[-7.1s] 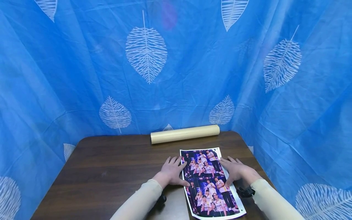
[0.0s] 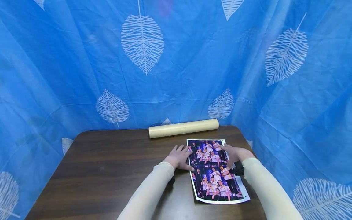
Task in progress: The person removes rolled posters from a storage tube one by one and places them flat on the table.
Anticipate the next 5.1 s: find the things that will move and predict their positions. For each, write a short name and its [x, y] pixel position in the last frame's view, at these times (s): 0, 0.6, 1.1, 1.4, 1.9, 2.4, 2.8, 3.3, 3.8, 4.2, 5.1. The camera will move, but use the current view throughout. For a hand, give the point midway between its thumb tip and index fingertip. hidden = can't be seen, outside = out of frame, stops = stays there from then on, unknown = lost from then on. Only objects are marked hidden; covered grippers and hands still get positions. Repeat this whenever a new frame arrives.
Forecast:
white-backed group photo poster: [212, 166] [213, 165] [213, 165] [211, 165] [211, 166] [211, 166] [210, 166] [210, 165] [210, 165] [213, 165] [223, 164]
left hand: [194, 161] [195, 161] [196, 169] [197, 179] [197, 186] [197, 186] unknown
right hand: [225, 157] [226, 158] [226, 164] [229, 174] [231, 181] [232, 182] [231, 182] [231, 181] [231, 181] [234, 181] [244, 176]

